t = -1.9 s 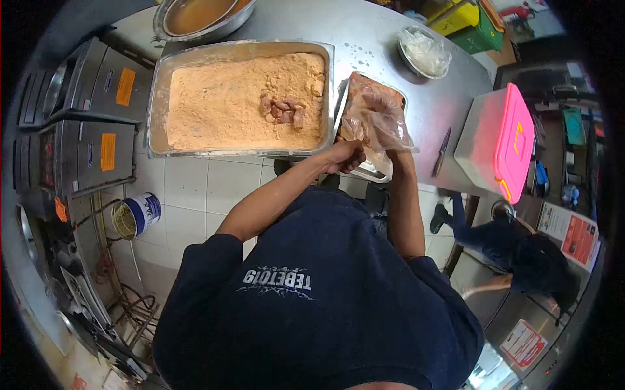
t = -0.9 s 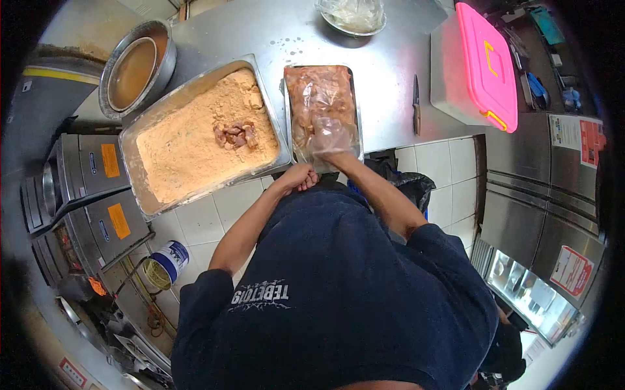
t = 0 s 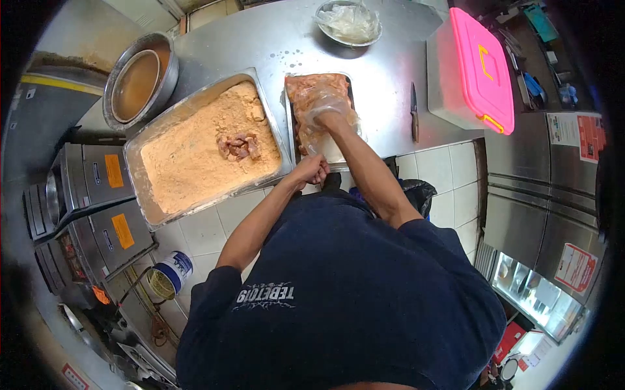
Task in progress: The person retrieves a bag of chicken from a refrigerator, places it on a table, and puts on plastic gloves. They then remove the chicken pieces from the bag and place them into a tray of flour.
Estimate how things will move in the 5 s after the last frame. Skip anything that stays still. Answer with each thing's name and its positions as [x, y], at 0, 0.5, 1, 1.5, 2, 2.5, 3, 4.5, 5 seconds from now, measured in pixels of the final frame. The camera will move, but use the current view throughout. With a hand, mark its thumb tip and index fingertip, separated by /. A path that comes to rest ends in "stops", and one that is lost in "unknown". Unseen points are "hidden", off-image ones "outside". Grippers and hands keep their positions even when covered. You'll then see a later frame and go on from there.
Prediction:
clear plastic bag of raw chicken: [320, 109] [317, 107] [319, 120] [301, 114] [301, 114] [301, 114] [301, 114] [316, 114] [318, 115]
handful of raw chicken pieces: hidden hidden [338, 95] [272, 120] [253, 135] [248, 144] [247, 137] [258, 147] [258, 147]
left hand: [323, 158]/[326, 172] [310, 125]/[326, 126] [308, 146]/[324, 150] [301, 172]/[311, 172] [296, 173]/[304, 172] [296, 174]/[304, 171] [296, 173]/[304, 174] [299, 164]/[304, 172] [291, 166]/[296, 173]
right hand: [311, 108]/[315, 101] [320, 109]/[324, 105] [333, 117]/[331, 102] [265, 110]/[252, 116] [238, 117]/[229, 125] [226, 134]/[228, 140] [227, 150]/[232, 140] [316, 123]/[319, 114] [317, 133]/[317, 126]

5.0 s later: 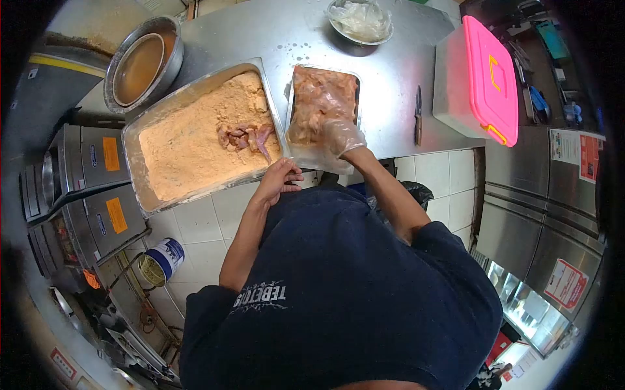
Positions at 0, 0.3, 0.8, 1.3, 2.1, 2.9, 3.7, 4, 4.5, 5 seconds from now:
clear plastic bag of raw chicken: [322, 111] [323, 108] [321, 111] [322, 112] [322, 111] [323, 110] [321, 109] [321, 110] [319, 114] [318, 123]
raw chicken wing: hidden hidden hidden hidden hidden hidden hidden hidden [340, 118] [253, 133]
right hand: [320, 129]/[320, 122] [317, 136]/[320, 131] [319, 120]/[320, 115] [314, 133]/[321, 126] [317, 121]/[317, 116] [319, 141]/[318, 138] [316, 141]/[316, 138] [321, 137]/[321, 136] [336, 111]/[337, 111] [306, 109]/[307, 102]

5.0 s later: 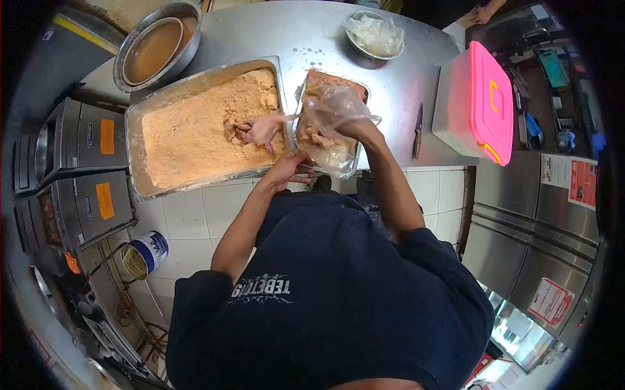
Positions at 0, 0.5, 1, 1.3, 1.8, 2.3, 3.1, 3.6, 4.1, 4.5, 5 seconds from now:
clear plastic bag of raw chicken: [329, 125] [331, 116] [331, 117] [330, 118] [331, 114] [330, 112] [331, 107] [331, 118] stops
raw chicken wing: [264, 128] [228, 157] stops
raw chicken wing: hidden hidden [352, 131] [339, 111] [247, 154] stops
clump of raw chicken pieces: hidden hidden hidden hidden hidden hidden hidden [331, 119] [355, 118] [297, 116] [267, 140]
left hand: [307, 153]/[310, 160] [307, 154]/[310, 161] [306, 153]/[310, 160] [307, 154]/[310, 162] [307, 156]/[309, 164] [306, 156]/[309, 164] [307, 153]/[309, 159] [310, 155]/[312, 162] [309, 163]/[312, 170] [304, 170]/[308, 178] [305, 169]/[310, 176]
right hand: [322, 109]/[323, 103] [330, 116]/[331, 114] [349, 128]/[350, 121] [347, 120]/[357, 125] [322, 135]/[326, 130] [309, 132]/[313, 130] [315, 132]/[318, 130] [328, 121]/[334, 116] [371, 119]/[353, 105] [302, 126]/[297, 113] [268, 153]/[268, 140]

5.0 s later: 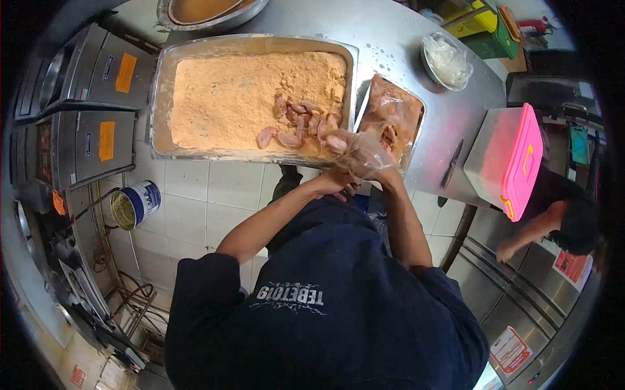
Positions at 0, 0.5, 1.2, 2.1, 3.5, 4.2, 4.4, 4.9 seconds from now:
clear plastic bag of raw chicken: [390, 120] [389, 129] [399, 135] [392, 127] [416, 144] [416, 144] [416, 144] [408, 138]
clump of raw chicken pieces: [337, 139] [399, 141] [414, 146] hidden hidden hidden hidden hidden
raw chicken piece: hidden hidden hidden hidden [424, 128] [311, 139] stops
left hand: [358, 176]/[359, 184] [366, 174]/[364, 183] [371, 167]/[371, 178] [375, 162]/[376, 172] [368, 169]/[369, 176] [367, 181]/[366, 188] [373, 191]/[371, 197] [422, 224]/[421, 214]
right hand: [336, 154]/[337, 139] [389, 153]/[391, 137] [440, 147]/[428, 147] [382, 133]/[386, 133] [425, 136]/[426, 132] [374, 130]/[373, 111] [430, 145]/[420, 133] [398, 150]/[396, 142]

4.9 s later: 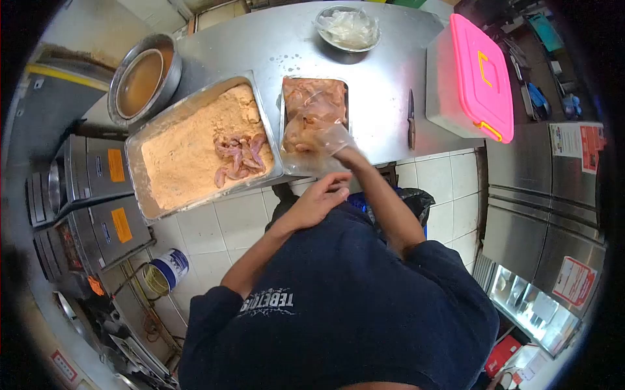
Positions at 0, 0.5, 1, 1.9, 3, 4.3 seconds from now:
clear plastic bag of raw chicken: [313, 120] [331, 118] [329, 118] [357, 202] [401, 277] [541, 252]
small steel tray: [315, 128] [315, 128] [318, 127] [343, 192] [389, 262] [536, 253]
left hand: [347, 195]/[351, 185] [298, 136]/[310, 126] [329, 131]/[319, 130] [323, 185]/[328, 175] unknown
right hand: [318, 135]/[319, 128] [299, 153]/[295, 144] [354, 150]/[357, 145] [356, 230]/[364, 214] [348, 291]/[367, 289] [517, 290]/[524, 278]

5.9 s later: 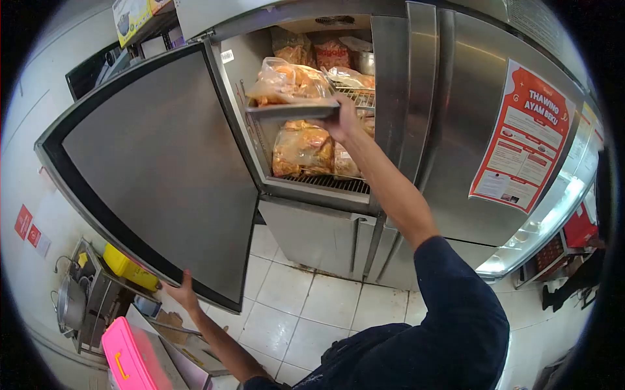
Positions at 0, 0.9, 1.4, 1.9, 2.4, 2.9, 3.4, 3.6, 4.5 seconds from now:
clear plastic bag of raw chicken: [291, 86] [323, 75] hidden hidden hidden hidden hidden hidden hidden
small steel tray: [293, 109] [325, 93] hidden hidden hidden hidden hidden hidden hidden
steel refrigerator door: [156, 171] [236, 152] [362, 131] hidden hidden hidden hidden hidden hidden
left hand: [186, 271]/[162, 264] [302, 250]/[262, 246] [387, 197]/[379, 182] [489, 336]/[486, 338] [512, 371]/[510, 371] unknown
right hand: [331, 96]/[320, 98] [395, 289]/[396, 288] [452, 378]/[452, 377] outside outside outside unknown

